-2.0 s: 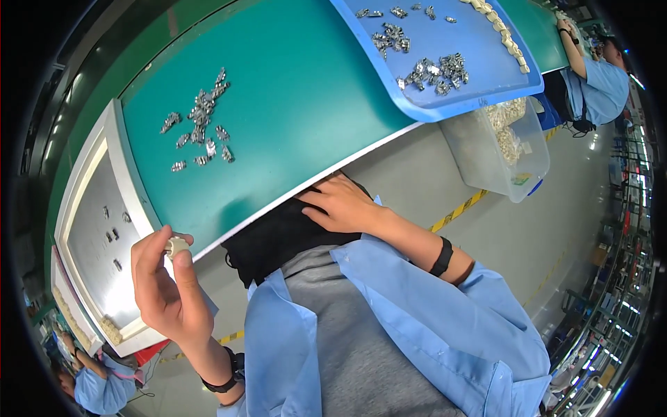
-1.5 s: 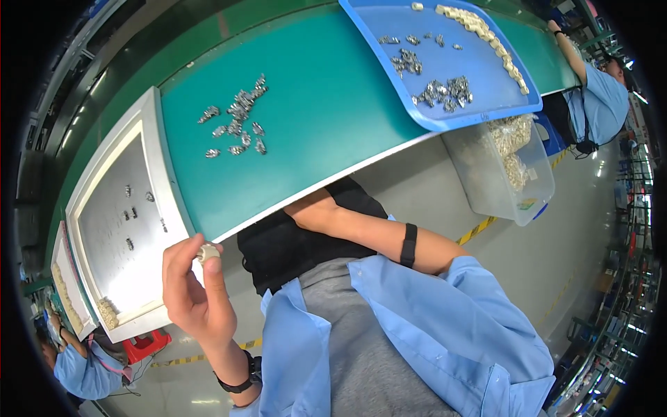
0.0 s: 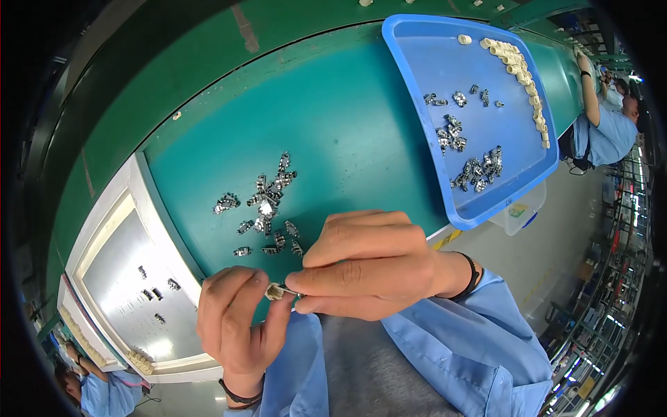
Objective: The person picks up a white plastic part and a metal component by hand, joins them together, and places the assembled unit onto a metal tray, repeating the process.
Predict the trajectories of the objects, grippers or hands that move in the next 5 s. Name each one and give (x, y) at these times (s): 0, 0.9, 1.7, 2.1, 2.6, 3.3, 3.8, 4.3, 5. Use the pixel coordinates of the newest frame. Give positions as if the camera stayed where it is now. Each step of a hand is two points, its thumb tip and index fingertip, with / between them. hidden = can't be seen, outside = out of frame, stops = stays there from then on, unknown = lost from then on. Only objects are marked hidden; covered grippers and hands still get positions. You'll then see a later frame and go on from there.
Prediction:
white plastic socket: (274, 292) (285, 285) (346, 4) outside stops
white plastic socket: hidden hidden hidden hidden hidden (141, 360) (157, 353) (214, 329) (253, 329)
small metal component: hidden hidden hidden hidden hidden hidden (304, 157) (265, 293) (256, 328)
left hand: (285, 287)/(260, 274) (295, 285)/(277, 273) (344, 12)/(336, 0) (112, 115)/(108, 75) (139, 359)/(132, 354) (143, 355)/(140, 357) (131, 343)/(126, 340) (218, 322)/(197, 311) (268, 329)/(245, 311)
right hand: (300, 303)/(291, 281) (297, 294)/(294, 265) (323, 220)/(317, 199) (325, 198)/(307, 175) (314, 164)/(307, 155) (335, 150)/(336, 147) (324, 163)/(306, 154) (280, 287)/(264, 273) (278, 334)/(262, 344)

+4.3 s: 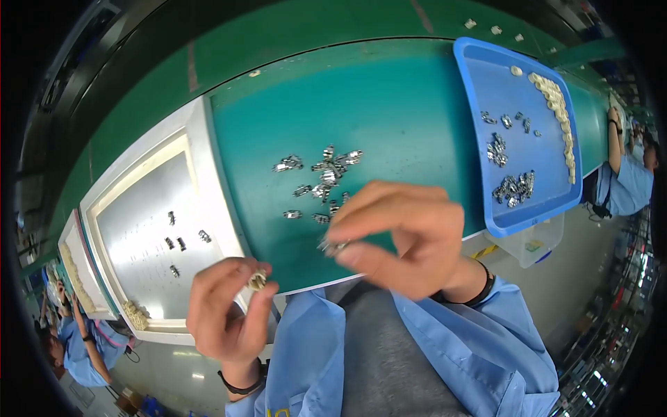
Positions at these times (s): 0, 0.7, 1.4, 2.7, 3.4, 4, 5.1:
white plastic socket: (257, 280) (292, 289) (297, 295) (320, 27) (391, 14) stops
small metal component: (331, 246) (319, 277) hidden hidden hidden hidden hidden
left hand: (255, 279)/(239, 260) (311, 292)/(294, 268) (322, 297)/(306, 273) (331, 28)/(327, 20) (114, 282)/(109, 276) (142, 315)/(137, 315) (307, 278)/(295, 265)
right hand: (345, 243)/(338, 224) (335, 289)/(327, 291) (339, 292)/(335, 289) (349, 209)/(342, 191) (381, 186)/(379, 182) (399, 173)/(391, 162) (348, 294)/(372, 270)

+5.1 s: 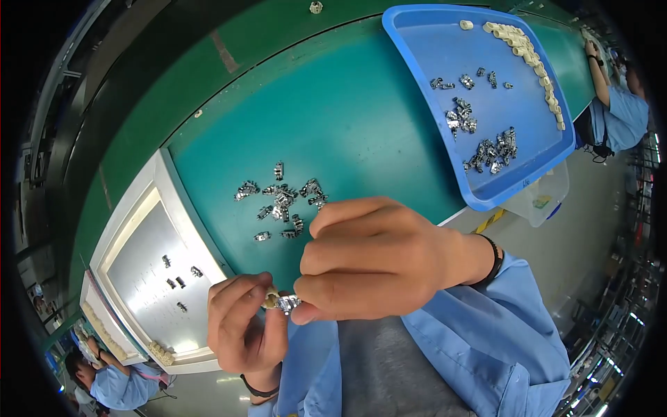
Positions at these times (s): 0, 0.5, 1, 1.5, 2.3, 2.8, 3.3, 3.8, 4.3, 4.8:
white plastic socket: (271, 300) (281, 294) (286, 296) (192, 102) (286, 17) stops
white plastic socket: hidden hidden hidden hidden hidden hidden hidden hidden (282, 281) (299, 280)
small metal component: hidden hidden hidden hidden hidden hidden hidden (327, 201) (313, 264) (309, 276)
left hand: (276, 295)/(254, 287) (278, 288)/(266, 286) (298, 277)/(284, 271) (201, 114)/(194, 103) (235, 69)/(211, 50) (165, 360)/(161, 362) (171, 346)/(167, 350) (158, 343)/(150, 339) (287, 272)/(266, 262) (300, 273)/(283, 262)
right hand: (302, 308)/(316, 283) (306, 303)/(335, 281) (298, 290)/(326, 269) (320, 222)/(311, 202) (344, 197)/(336, 194) (359, 168)/(348, 162) (365, 166)/(353, 154) (336, 205)/(328, 193) (315, 274)/(316, 245) (313, 289)/(318, 263)

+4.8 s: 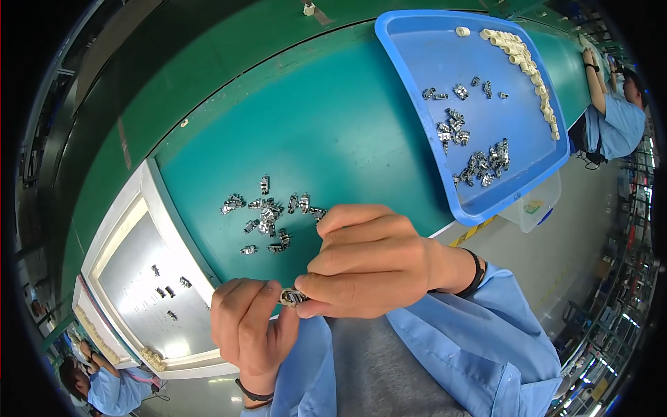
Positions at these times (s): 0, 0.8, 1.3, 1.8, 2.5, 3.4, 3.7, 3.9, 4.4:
white plastic socket: (287, 298) (300, 304) (304, 306) (302, 306) (222, 155) (315, 7) stops
small metal component: (296, 297) (306, 305) (309, 303) (306, 303) hidden hidden hidden hidden hidden
left hand: (287, 289)/(269, 282) (304, 295)/(287, 291) (309, 296)/(292, 291) (308, 296)/(292, 290) (227, 161)/(215, 148) (128, 209)/(110, 190) (150, 366)/(144, 363) (165, 361)/(159, 358) (159, 351)/(152, 348)
right hand: (300, 309)/(304, 285) (314, 314)/(321, 293) (318, 311)/(325, 290) (312, 310)/(322, 292) (322, 229)/(311, 201) (351, 205)/(352, 200) (351, 197)/(351, 194) (353, 196)/(352, 194) (350, 197)/(344, 192)

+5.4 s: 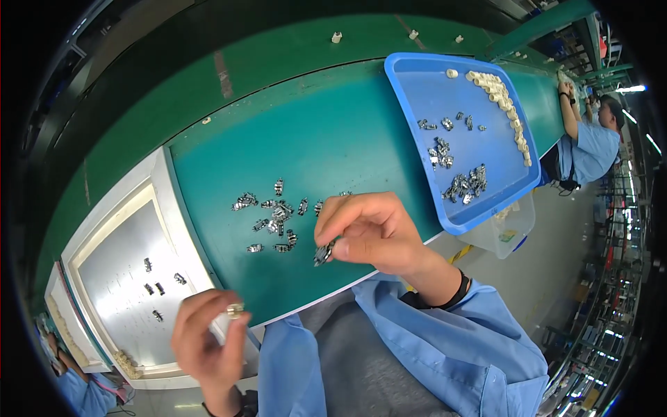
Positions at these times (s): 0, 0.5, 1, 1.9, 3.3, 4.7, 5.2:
white plastic socket: (235, 311) (286, 303) (290, 297) (300, 310) (288, 48) (281, 62) (281, 62)
small metal component: (324, 253) (305, 294) (309, 295) (310, 304) hidden hidden hidden
left hand: (235, 313)/(217, 298) (301, 302)/(275, 290) (299, 302)/(279, 282) (316, 316)/(300, 290) (286, 58)/(278, 48) (204, 279)/(211, 269) (201, 333)/(212, 320)
right hand: (337, 248)/(327, 242) (309, 300)/(313, 278) (310, 308)/(315, 280) (318, 304)/(331, 287) (330, 222)/(327, 215) (298, 251)/(284, 239) (348, 326)/(340, 329)

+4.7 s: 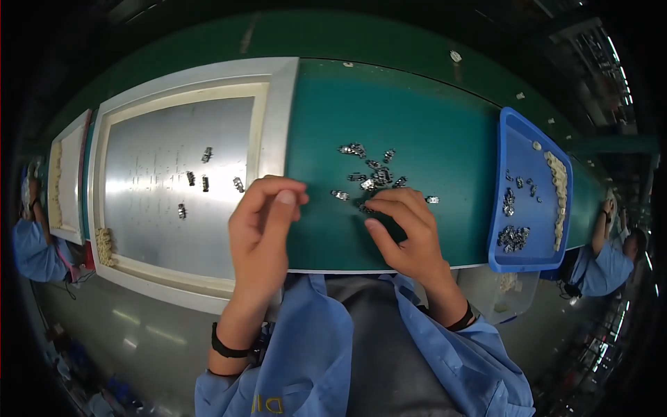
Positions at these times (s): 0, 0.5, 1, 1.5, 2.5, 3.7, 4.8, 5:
white plastic socket: hidden hidden hidden hidden hidden (105, 257) (333, 267) (351, 270)
small metal component: hidden hidden hidden hidden hidden hidden (387, 242) (391, 267)
left hand: (294, 194)/(305, 189) (261, 245)/(278, 238) (220, 364)/(233, 348) (238, 355)/(246, 348) (233, 335)/(240, 344) (105, 250)/(97, 246) (331, 275)/(333, 249) (351, 280)/(349, 252)
right hand: (377, 219)/(375, 201) (379, 308)/(372, 307) (346, 277)/(337, 269) (365, 308)/(351, 306) (403, 168)/(401, 151) (427, 190)/(430, 192) (402, 243)/(403, 237) (403, 260)/(408, 256)

